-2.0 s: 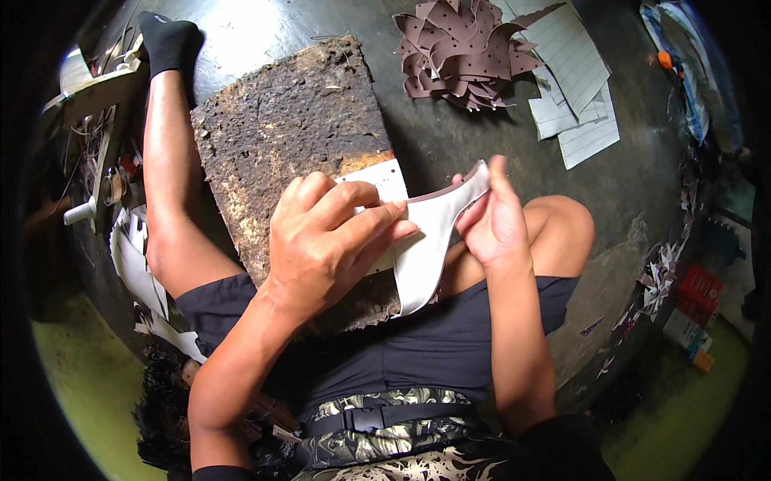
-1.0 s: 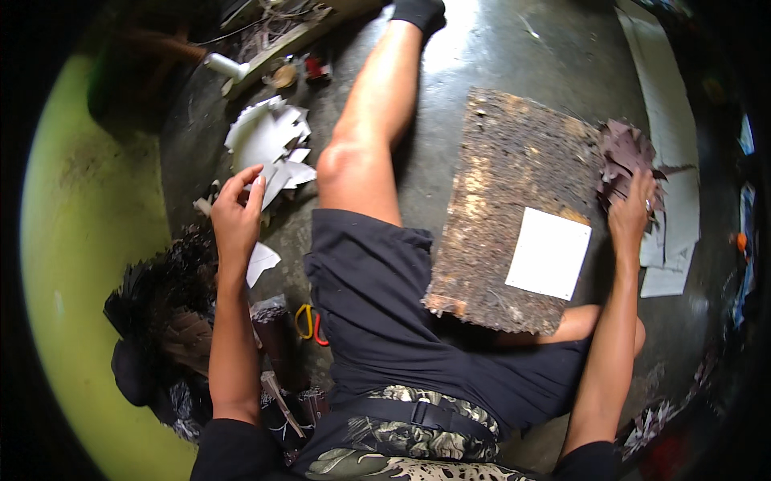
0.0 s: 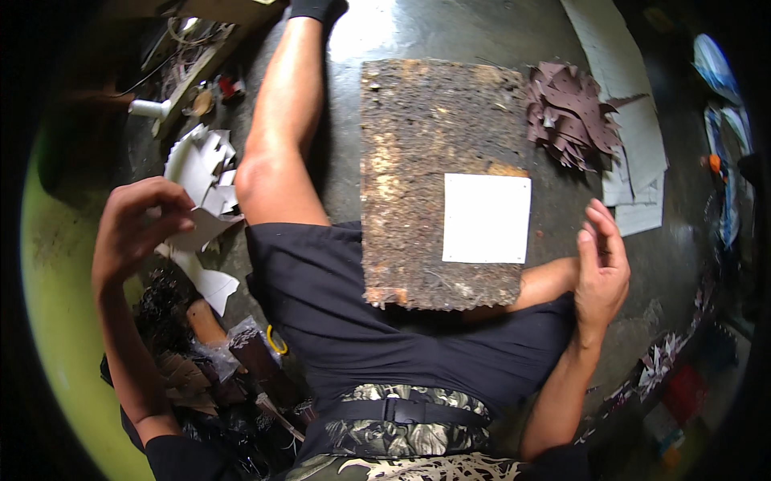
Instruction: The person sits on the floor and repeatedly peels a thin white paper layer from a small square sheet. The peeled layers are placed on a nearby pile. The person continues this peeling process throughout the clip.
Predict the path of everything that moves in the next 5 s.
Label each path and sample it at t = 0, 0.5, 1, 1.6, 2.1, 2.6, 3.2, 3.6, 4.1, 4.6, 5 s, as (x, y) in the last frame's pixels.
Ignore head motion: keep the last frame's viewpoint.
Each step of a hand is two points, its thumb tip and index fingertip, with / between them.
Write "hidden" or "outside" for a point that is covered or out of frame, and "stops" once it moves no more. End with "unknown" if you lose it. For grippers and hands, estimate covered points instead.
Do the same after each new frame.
curved white and brown leather piece: (200, 228) (512, 272) (513, 268) (515, 267) (508, 268) (511, 264) (514, 254) (516, 244) (512, 243) (511, 240) (517, 238)
left hand: (185, 227)/(183, 211) (509, 241)/(515, 224) (498, 244)/(508, 224) (502, 249)/(512, 227) (502, 246)/(512, 227) (497, 247)/(510, 230) (495, 247)/(507, 234) (495, 250)/(507, 235) (493, 252)/(508, 237) (495, 253)/(508, 239) (492, 255)/(516, 241)
right hand: (583, 233)/(588, 209) (522, 236)/(518, 227) (520, 224)/(514, 223) (519, 215)/(512, 223) (518, 213)/(517, 223) (520, 208)/(513, 221) (520, 201)/(516, 211) (522, 196)/(519, 208) (523, 192)/(524, 203) (524, 190)/(526, 199) (538, 188)/(542, 197)

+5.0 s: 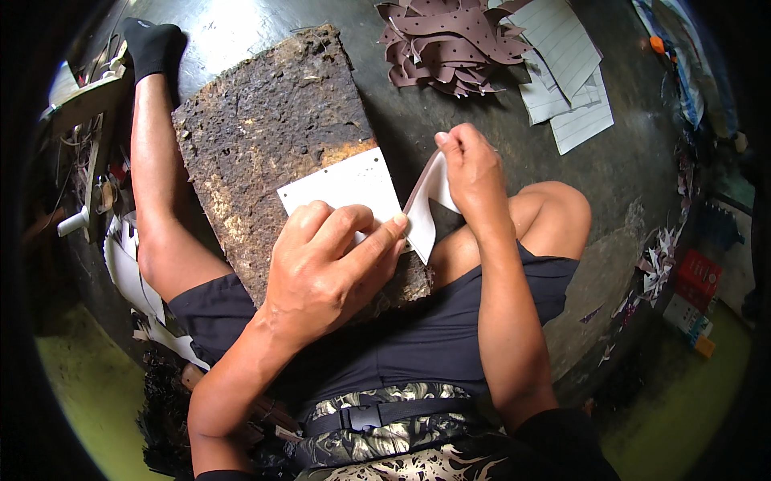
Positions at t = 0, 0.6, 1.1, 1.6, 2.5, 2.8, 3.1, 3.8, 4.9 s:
curved white and brown leather piece: (422, 207) (234, 116) (434, 161) (370, 335) (266, 260) (263, 259) (262, 259) (252, 257) (402, 222)
left hand: (385, 245)/(401, 224) (391, 291)/(395, 259) (416, 284)/(428, 230) (351, 362)/(297, 337) (379, 232)/(389, 200) (383, 236)/(389, 199) (386, 238)/(390, 200) (380, 232)/(381, 210) (378, 235)/(377, 216)
right hand: (439, 135)/(450, 142) (247, 252)/(217, 247) (436, 214)/(434, 189) (404, 329)/(397, 300) (395, 183)/(396, 192) (397, 179)/(393, 191) (398, 176)/(395, 191) (397, 171)/(397, 191) (400, 156)/(401, 178)

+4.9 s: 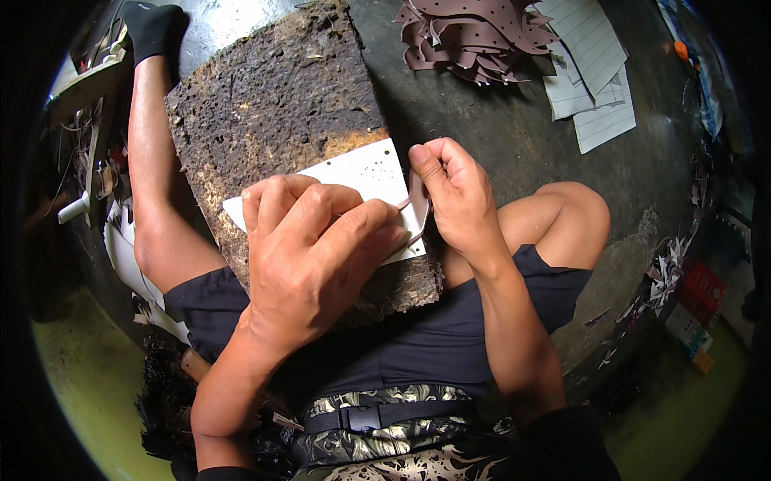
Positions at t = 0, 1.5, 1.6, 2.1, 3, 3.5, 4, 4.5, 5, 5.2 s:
curved white and brown leather piece: (412, 219) (417, 230) (418, 229) (424, 228) (431, 229) (430, 224) (430, 221) (420, 219) (425, 224) (425, 225)
right hand: (413, 146)/(413, 169) (412, 184)/(462, 124) (412, 184)/(458, 125) (411, 178)/(449, 122) (414, 188)/(452, 141) (419, 181)/(451, 152) (420, 182)/(446, 163) (438, 180)/(451, 159) (415, 190)/(412, 192) (416, 189)/(412, 192)

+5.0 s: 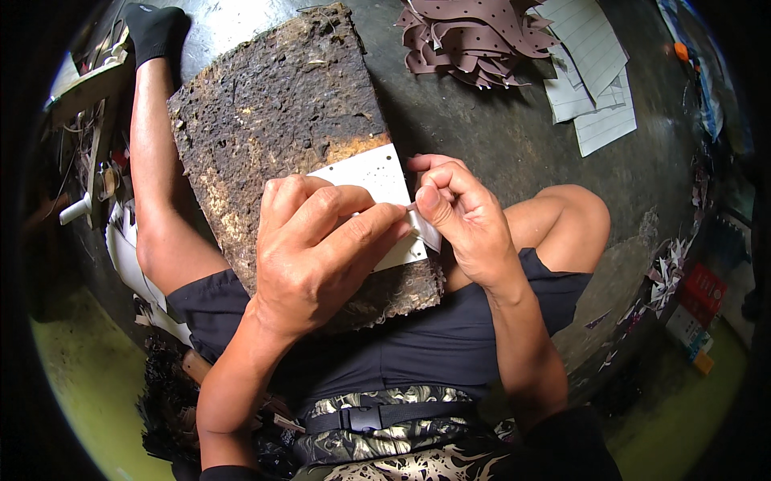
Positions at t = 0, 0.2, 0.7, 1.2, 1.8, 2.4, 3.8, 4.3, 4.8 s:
curved white and brown leather piece: (426, 228) (427, 230) (430, 228) (451, 211) (470, 21) stops
curved white and brown leather piece: hidden hidden hidden hidden hidden hidden (392, 270) (382, 282) (383, 291)
left hand: (393, 233)/(393, 212) (394, 233)/(393, 213) (388, 234)/(405, 211) (403, 233)/(415, 197) (133, 288)/(126, 275) (140, 251)/(127, 242) (393, 239)/(394, 193) (388, 229)/(393, 201) (391, 235)/(400, 208)
right hand: (417, 194)/(414, 195) (418, 193)/(414, 196) (422, 191)/(421, 193) (464, 201)/(466, 186) (539, 70)/(526, 46) (554, 139)/(552, 118) (422, 210)/(419, 196) (415, 200)/(411, 190) (411, 181)/(407, 193)

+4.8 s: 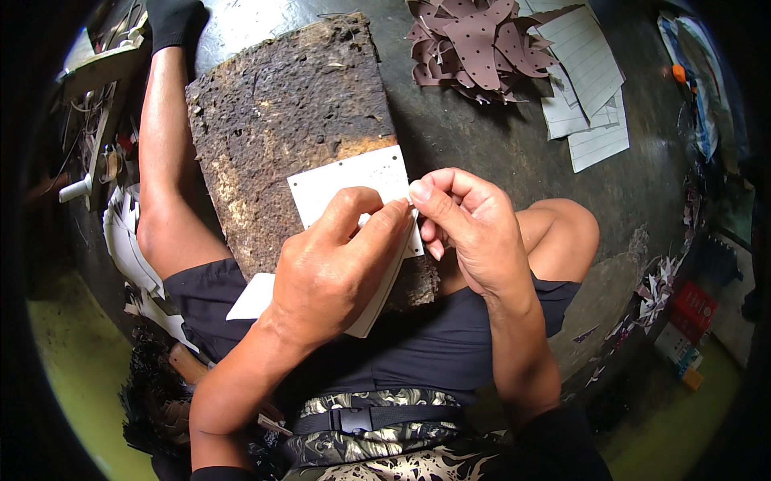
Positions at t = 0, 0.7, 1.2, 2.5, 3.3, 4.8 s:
curved white and brown leather piece: (381, 286) (378, 279) (384, 268) (391, 259) (401, 256) (416, 245)
right hand: (413, 183)/(407, 195) (415, 182)/(407, 194) (420, 179)/(409, 193) (411, 184)/(408, 195) (418, 181)/(419, 194) (421, 178)/(431, 188)

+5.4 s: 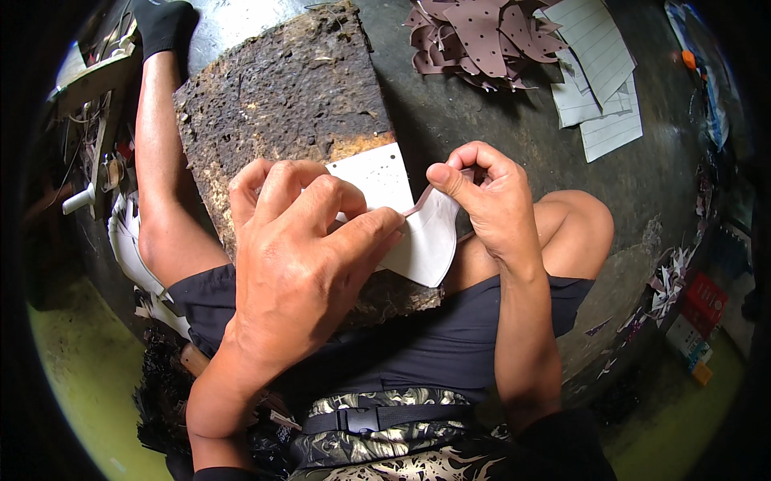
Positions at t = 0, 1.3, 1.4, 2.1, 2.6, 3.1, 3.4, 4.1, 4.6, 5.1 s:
curved white and brown leather piece: (428, 240) (439, 223) (440, 220) (440, 214) (442, 211) (443, 210) (443, 210) (445, 208) (438, 203) (422, 233)
left hand: (376, 239)/(384, 223) (397, 239)/(400, 219) (395, 238)/(398, 219) (386, 243)/(397, 221) (385, 245)/(394, 217) (391, 242)/(394, 216) (389, 242)/(399, 211) (396, 238)/(399, 211) (406, 230)/(400, 209) (404, 235)/(398, 209)
right hand: (424, 169)/(444, 179) (424, 182)/(486, 117) (425, 181)/(485, 114) (423, 178)/(465, 108) (431, 173)/(467, 115) (434, 172)/(464, 123) (435, 173)/(464, 126) (440, 175)/(465, 133) (446, 169)/(457, 153) (413, 200)/(411, 201)

